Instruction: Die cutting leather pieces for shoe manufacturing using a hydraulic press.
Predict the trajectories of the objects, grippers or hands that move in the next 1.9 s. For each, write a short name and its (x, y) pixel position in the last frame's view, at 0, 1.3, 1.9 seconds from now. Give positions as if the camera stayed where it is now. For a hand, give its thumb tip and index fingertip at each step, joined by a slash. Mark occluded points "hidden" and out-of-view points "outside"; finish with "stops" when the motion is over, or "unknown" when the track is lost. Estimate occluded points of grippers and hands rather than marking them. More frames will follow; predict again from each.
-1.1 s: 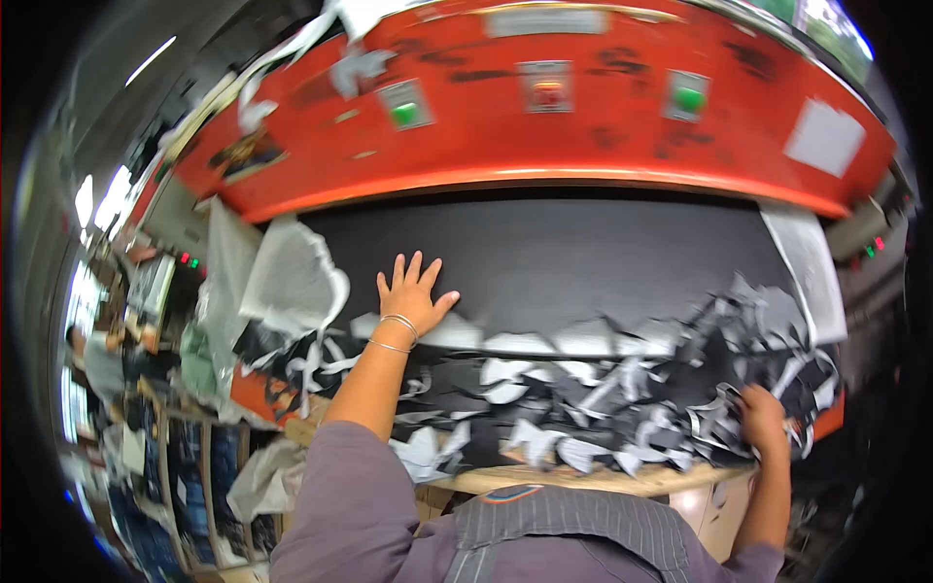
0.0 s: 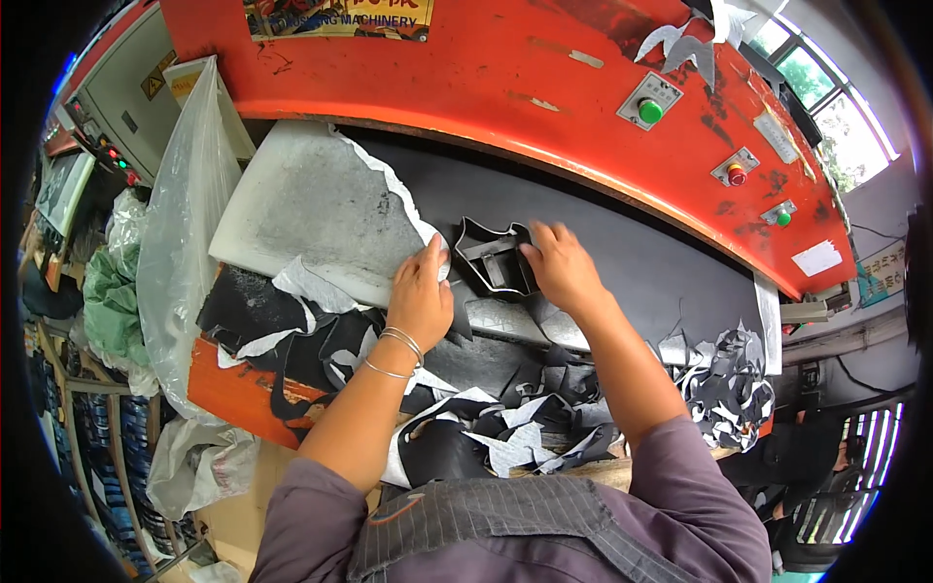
metal cutting die: (494, 259) (495, 262) (473, 253)
left hand: (441, 283)/(436, 233) (446, 298)/(439, 251) (422, 273)/(410, 231)
right hand: (528, 245)/(526, 230) (518, 307)/(540, 250) (534, 321)/(569, 250)

